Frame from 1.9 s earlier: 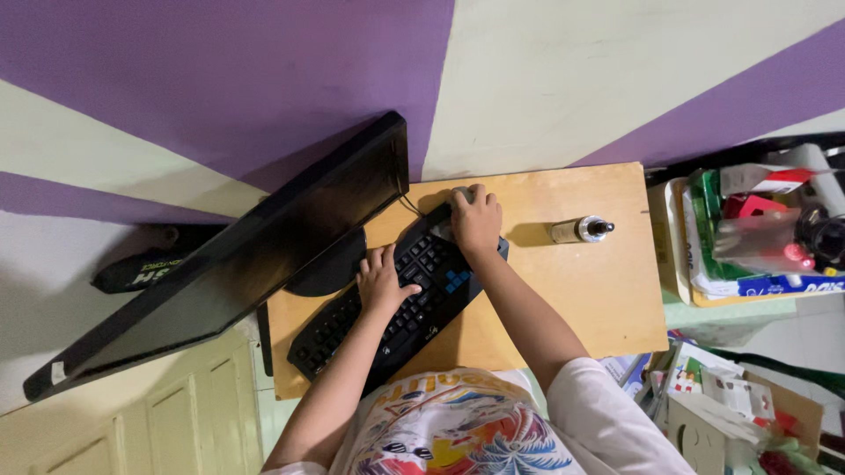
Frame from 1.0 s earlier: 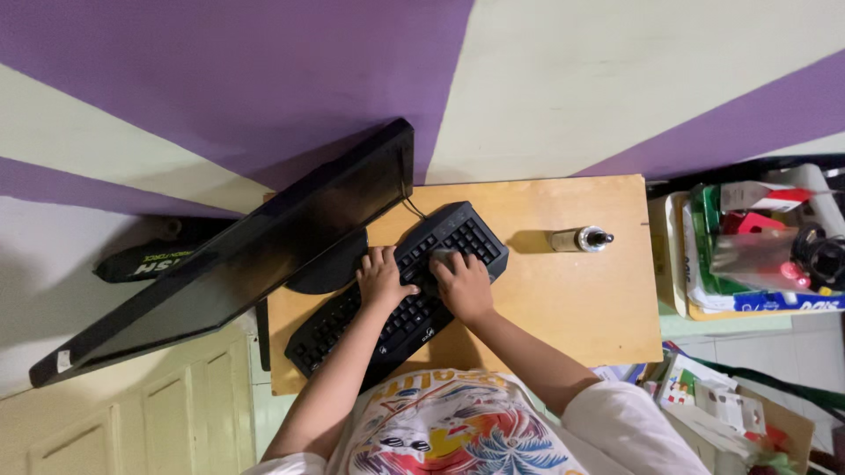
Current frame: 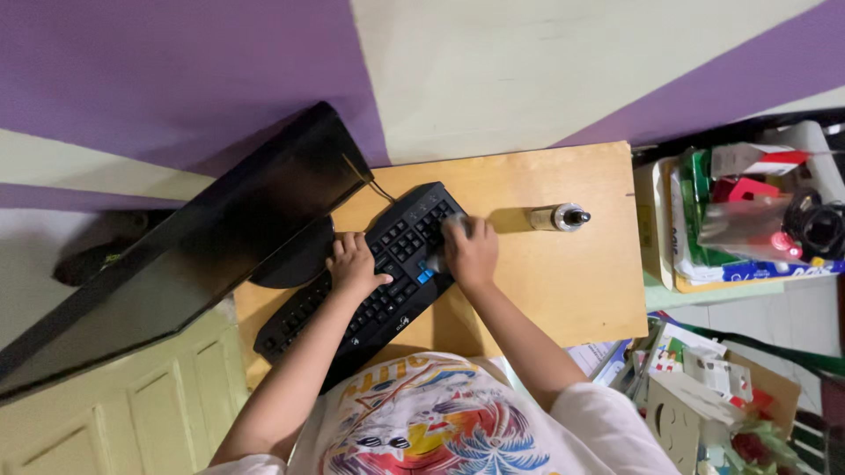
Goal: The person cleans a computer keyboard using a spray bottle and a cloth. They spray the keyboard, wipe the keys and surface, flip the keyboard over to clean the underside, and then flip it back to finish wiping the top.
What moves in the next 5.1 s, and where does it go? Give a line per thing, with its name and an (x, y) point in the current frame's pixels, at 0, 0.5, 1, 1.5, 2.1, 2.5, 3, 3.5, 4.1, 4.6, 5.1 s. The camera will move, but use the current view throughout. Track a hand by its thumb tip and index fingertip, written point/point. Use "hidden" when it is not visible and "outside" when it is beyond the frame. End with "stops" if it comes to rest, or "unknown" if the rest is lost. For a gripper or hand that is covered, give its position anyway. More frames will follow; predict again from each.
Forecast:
gray cleaning cloth: (457, 230) (433, 218) (450, 192) (472, 266) (457, 276) (487, 239) (428, 193) (396, 215) (429, 206) (464, 247) (397, 320)
left hand: (389, 279)/(359, 233) (392, 277)/(362, 229) (394, 279)/(364, 231) (393, 278)/(364, 231) (394, 277)/(364, 230) (392, 280)/(363, 234) (393, 278)/(367, 233) (393, 277)/(364, 232) (367, 295)/(332, 257) (348, 314)/(314, 276) (354, 317)/(319, 282)
right hand: (450, 235)/(447, 224) (430, 242)/(424, 224) (454, 183)/(455, 175) (465, 284)/(463, 265) (450, 291)/(453, 277) (494, 232)/(503, 220) (427, 198)/(425, 184) (395, 228)/(387, 218) (427, 220)/(425, 205) (469, 238)/(472, 227) (382, 342)/(392, 315)

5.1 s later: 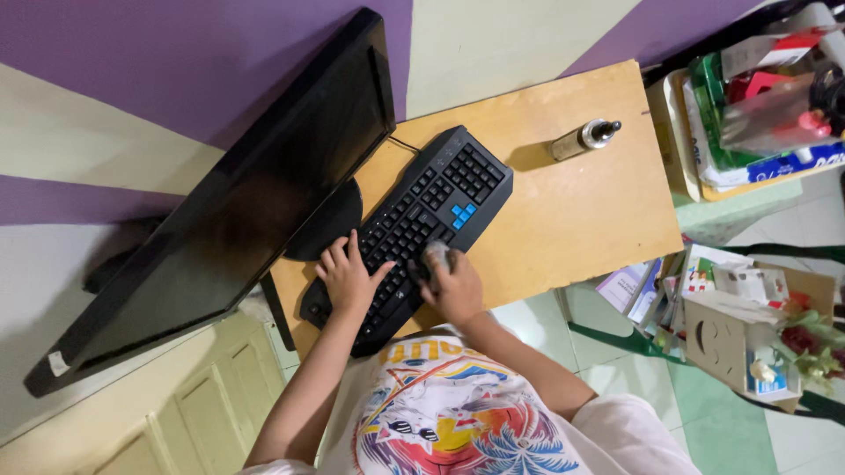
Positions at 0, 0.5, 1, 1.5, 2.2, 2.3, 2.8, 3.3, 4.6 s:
black keyboard with blue keys: (409, 239) (419, 241) (429, 243) (425, 246) (423, 237) (420, 239) (428, 235) (436, 237) (439, 223)
gray cleaning cloth: (436, 257) (496, 189) (482, 237) (448, 296) (449, 219) (446, 212) (447, 227) (457, 285) (436, 276)
left hand: (392, 263)/(352, 232) (401, 288)/(358, 249) (408, 285)/(368, 248) (409, 283)/(368, 247) (371, 261)/(366, 237) (371, 262)/(368, 238) (376, 260)/(374, 236) (376, 278)/(375, 256) (352, 310)/(349, 298)
right hand: (424, 281)/(430, 252) (491, 201)/(504, 179) (476, 238)/(486, 231) (433, 316)/(440, 296) (451, 222)/(448, 208) (443, 217)/(443, 207) (438, 241)/(442, 229) (458, 287)/(480, 280) (424, 302)/(432, 276)

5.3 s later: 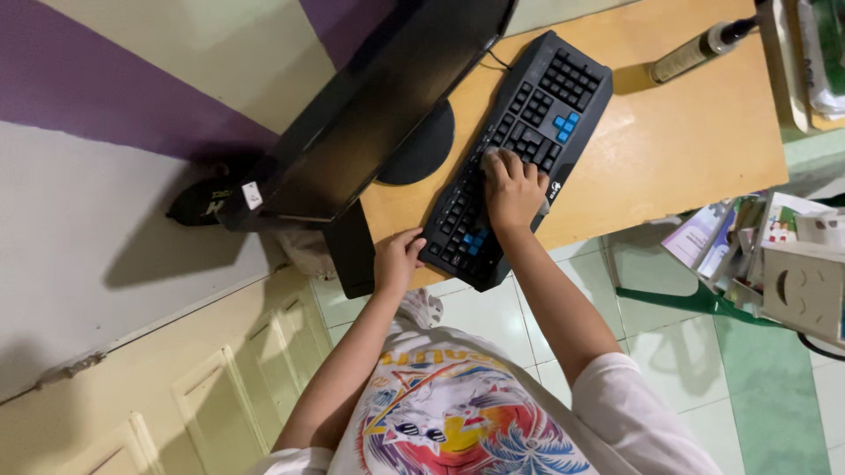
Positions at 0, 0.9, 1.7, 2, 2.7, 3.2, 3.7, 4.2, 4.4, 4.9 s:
gray cleaning cloth: (494, 165) (462, 169) (472, 259) (514, 288) (526, 274) (519, 279) (544, 230) (552, 212) (533, 248) (600, 115)
left hand: (425, 240)/(421, 232) (420, 257)/(416, 242) (421, 249)/(418, 246) (420, 252)/(417, 223) (424, 257)/(424, 232) (427, 260)/(427, 233) (431, 259)/(432, 232) (470, 249)/(437, 193) (499, 228)/(456, 171) (494, 224)/(452, 169)
right hand: (486, 175)/(488, 154) (455, 179)/(453, 168) (450, 283)/(439, 273) (497, 308)/(479, 297) (512, 286)/(510, 279) (499, 289)/(506, 278) (534, 221)/(546, 221) (540, 235)/(558, 205) (518, 269)/(529, 242) (591, 125)/(600, 108)

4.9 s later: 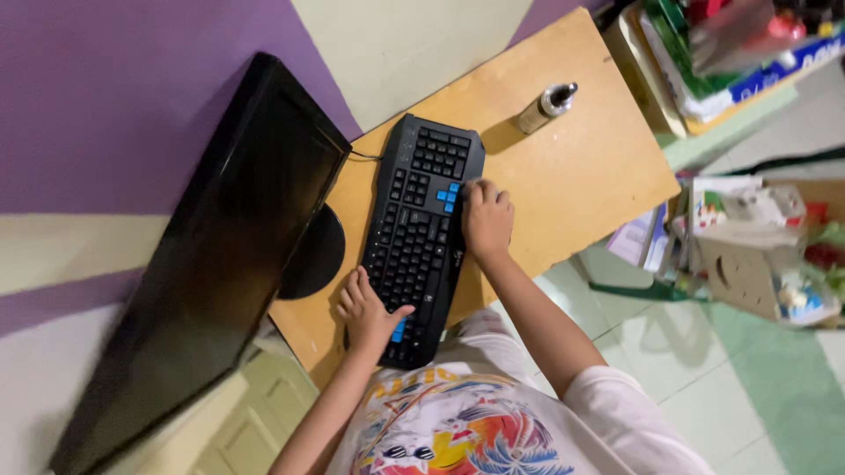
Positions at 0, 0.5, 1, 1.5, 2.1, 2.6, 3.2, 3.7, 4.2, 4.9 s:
black keyboard with blue keys: (417, 239) (422, 236) (417, 236) (416, 232) (405, 245) (417, 284) (405, 229) (395, 235) (392, 241) (368, 252)
gray cleaning cloth: (474, 193) (483, 166) (467, 217) (483, 183) (497, 233) (528, 214) (506, 164) (401, 226) (484, 221) (484, 221)
left hand: (412, 309)/(358, 270) (414, 298)/(363, 256) (415, 297)/(362, 256) (393, 268)/(361, 250) (397, 296)/(368, 275) (408, 346)/(384, 325) (381, 289)/(365, 271) (387, 281)/(373, 260) (361, 303)/(350, 277) (280, 360)/(281, 353)
right hand: (469, 202)/(472, 187) (477, 180)/(486, 158) (465, 233)/(462, 217) (479, 187)/(483, 165) (495, 247)/(493, 219) (535, 201)/(545, 178) (505, 150)/(515, 119) (403, 246)/(387, 226) (488, 182)/(495, 166) (401, 177)/(410, 173)

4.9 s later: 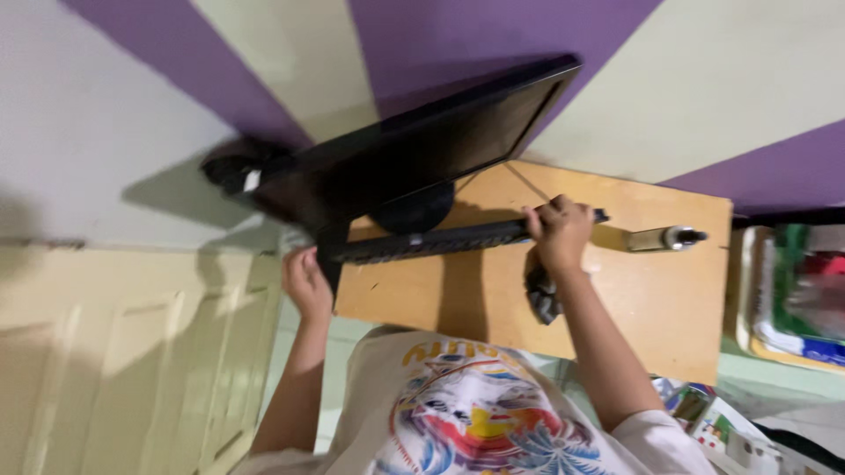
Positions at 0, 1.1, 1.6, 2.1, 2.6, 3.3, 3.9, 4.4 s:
black keyboard with blue keys: (452, 239) (455, 253) (466, 247) (485, 245) (486, 243) (467, 225) (487, 218) (491, 208)
gray cleaning cloth: (543, 292) (543, 292) (543, 292) (539, 284) (533, 239) (556, 206) (436, 237) (449, 237)
left hand: (314, 253)/(318, 249) (328, 267)/(321, 249) (388, 256)/(380, 236) (388, 260)/(386, 240) (398, 264)/(400, 245) (379, 254)/(380, 233) (398, 264)/(398, 245) (407, 270)/(401, 250)
right hand: (527, 211)/(535, 214) (554, 217)/(554, 212) (545, 217)/(539, 200) (519, 298)/(542, 277) (516, 251)/(545, 223) (555, 215)/(561, 194) (425, 259)/(429, 240) (439, 262)/(443, 237)

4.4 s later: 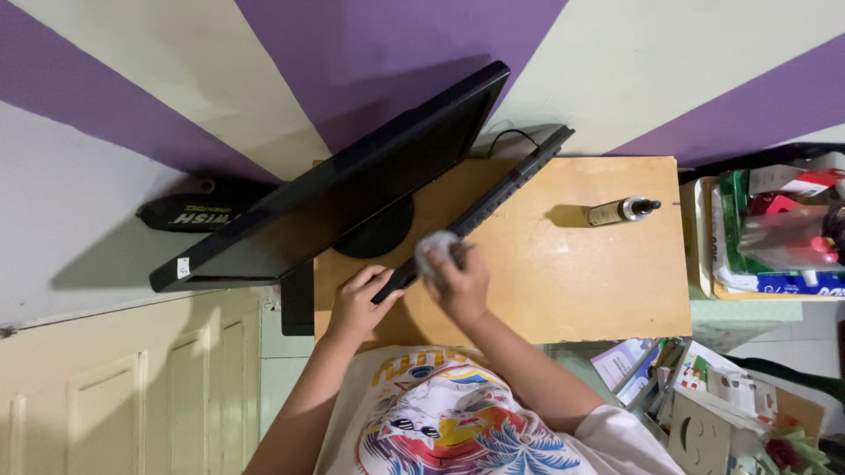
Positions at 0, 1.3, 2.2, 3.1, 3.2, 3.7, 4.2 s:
black keyboard with blue keys: (473, 219) (459, 246) (447, 255) stops
gray cleaning cloth: (437, 256) (476, 293) (512, 299) stops
spray bottle with black nozzle: (621, 211) (621, 211) (612, 230) (450, 337) (454, 356) (488, 336) (509, 314)
left hand: (402, 291)/(391, 273) (418, 338)/(396, 293) (437, 337)/(441, 308) (305, 333)/(300, 320) (304, 332)/(300, 320) (314, 327)/(312, 313) (332, 323)/(331, 309)
right hand: (431, 274)/(430, 251) (467, 294)/(477, 270) (590, 213)/(635, 200) (442, 295)/(449, 265) (445, 323)/(450, 294) (509, 285)/(533, 270) (510, 266)/(532, 246)

